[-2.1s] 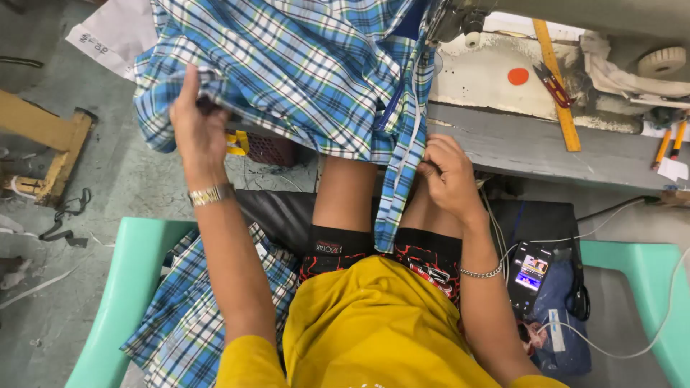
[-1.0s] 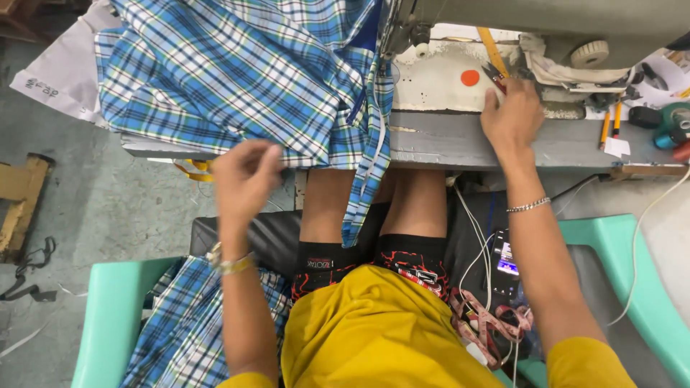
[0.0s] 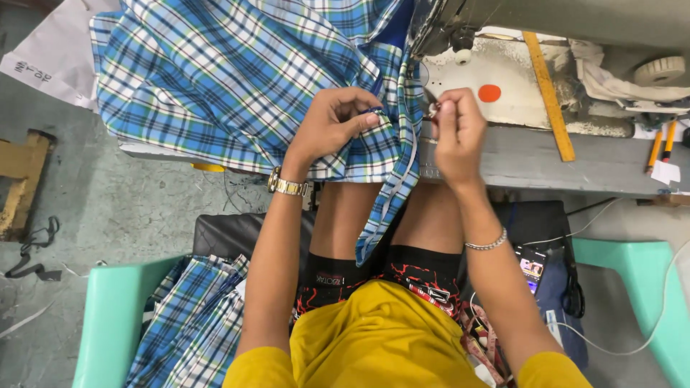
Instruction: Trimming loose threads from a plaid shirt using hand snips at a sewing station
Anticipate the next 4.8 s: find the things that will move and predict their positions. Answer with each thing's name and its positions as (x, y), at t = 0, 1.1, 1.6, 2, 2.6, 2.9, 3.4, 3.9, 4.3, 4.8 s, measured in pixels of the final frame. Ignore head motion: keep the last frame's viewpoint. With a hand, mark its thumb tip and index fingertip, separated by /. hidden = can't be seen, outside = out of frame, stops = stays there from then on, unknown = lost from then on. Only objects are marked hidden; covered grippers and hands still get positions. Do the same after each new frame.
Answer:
red-handled thread snips: (432, 109) (405, 118) (397, 129) stops
left hand: (382, 120)/(381, 104) (380, 116)/(381, 114) (386, 131)/(384, 124) (385, 130)/(385, 122) (384, 129)/(383, 118) (384, 128)/(383, 123) (381, 126)/(387, 121) (381, 126)/(388, 123) stops
right hand: (450, 99)/(435, 108) (394, 125)/(402, 128) (397, 135)/(398, 135) (390, 136)/(392, 138) stops

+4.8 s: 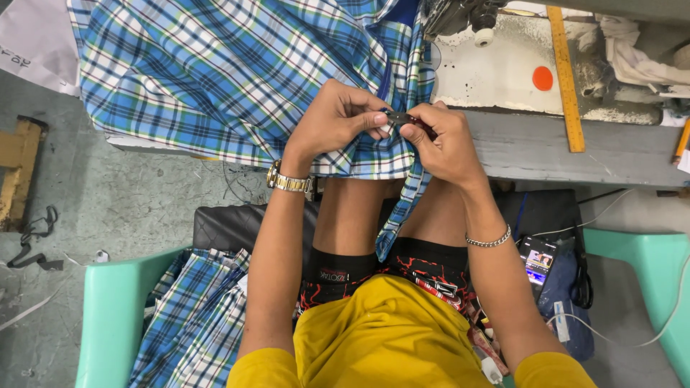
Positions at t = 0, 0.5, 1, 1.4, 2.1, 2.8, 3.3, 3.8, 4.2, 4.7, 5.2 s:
red-handled thread snips: (405, 119) (404, 118) (405, 119) (405, 120) (406, 119) (407, 121) (407, 121) (421, 115) (426, 111) (413, 151) (411, 148)
left hand: (394, 119)/(396, 117) (393, 119)/(396, 116) (391, 118)/(397, 117) (392, 116)/(399, 118) (392, 116)/(397, 118) (392, 123)/(397, 115) (393, 124)/(396, 115) (395, 132)/(396, 125) (402, 139)/(402, 131) (399, 151)/(401, 144) (396, 146)/(397, 141)
right hand: (399, 124)/(404, 133) (398, 126)/(404, 131) (396, 127)/(403, 132) (398, 127)/(403, 133) (397, 128)/(402, 131) (398, 127)/(403, 136) (400, 124)/(405, 136) (417, 115)/(407, 114) (422, 111)/(412, 116) (407, 153)/(409, 152) (406, 153)/(406, 156)

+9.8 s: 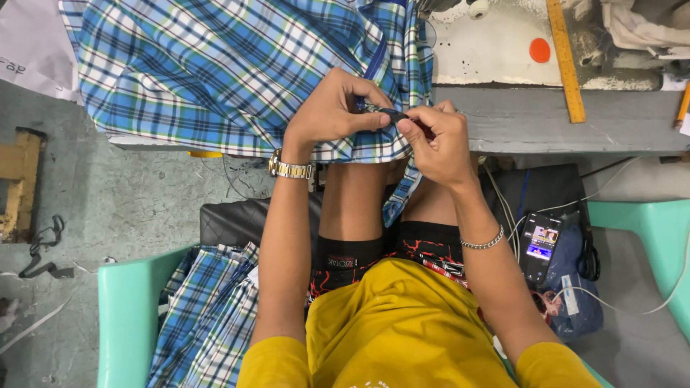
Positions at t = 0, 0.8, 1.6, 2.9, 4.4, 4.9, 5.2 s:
left hand: (396, 120)/(393, 119) (391, 123)/(392, 121) (394, 119)/(392, 123) (388, 105)/(396, 111) stops
right hand: (399, 124)/(404, 131) (392, 126)/(402, 132) (394, 122)/(403, 129) (396, 117)/(403, 123) stops

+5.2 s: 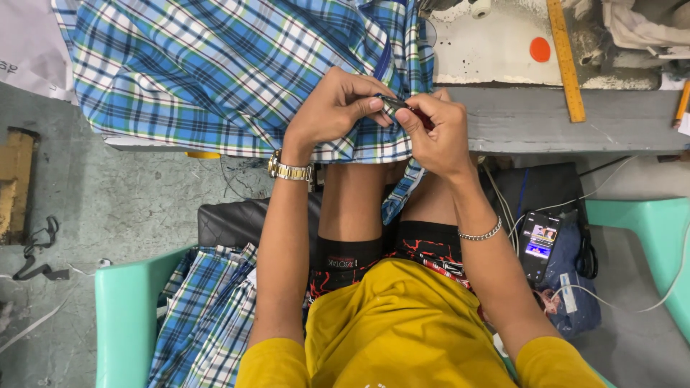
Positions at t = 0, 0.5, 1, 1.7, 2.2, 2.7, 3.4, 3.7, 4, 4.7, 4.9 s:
blue plaid shirt: (247, 71) (248, 70) (257, 62) (258, 69) (262, 54) (264, 42) (254, 53) (255, 54) (259, 52) (267, 50) (265, 50)
red-handled thread snips: (409, 108) (417, 103) (566, 95) stops
left hand: (388, 102)/(397, 107) (393, 107)/(401, 111) (395, 96)/(365, 123) (392, 110)/(416, 105) (420, 71)/(406, 89) (380, 51)/(371, 62) (387, 134)/(413, 110) (396, 126)/(420, 102) (409, 124)/(417, 97) (396, 117)/(427, 96) (401, 98)/(416, 86)
right hand: (396, 112)/(403, 121) (411, 108)/(408, 115) (567, 100)/(591, 63) (446, 230)/(435, 234) (428, 240)/(433, 185) (393, 162)/(401, 122) (414, 173)/(423, 171) (430, 172)/(439, 187) (438, 166)/(433, 173) (438, 160)/(433, 167) (436, 157)/(429, 164)

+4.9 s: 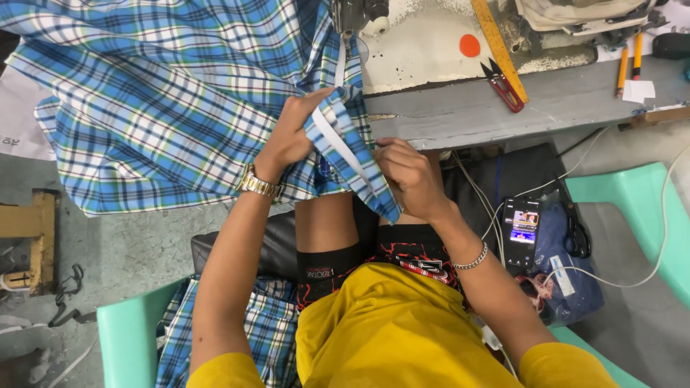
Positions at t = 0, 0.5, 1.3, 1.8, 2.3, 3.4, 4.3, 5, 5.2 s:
left hand: (332, 117)/(349, 104) (332, 140)/(362, 115) (335, 126)/(348, 120) (316, 148)/(360, 119) (319, 146)/(363, 119) (335, 127)/(360, 102) (325, 143)/(362, 109) (323, 143)/(360, 111) (325, 133)/(360, 103)
right hand: (371, 166)/(370, 173) (369, 164)/(370, 174) (369, 161)/(369, 177) (372, 163)/(370, 172) (373, 163)/(371, 175) (374, 167)/(365, 167) (366, 161)/(374, 176) (366, 156)/(372, 172) (364, 149)/(370, 165)

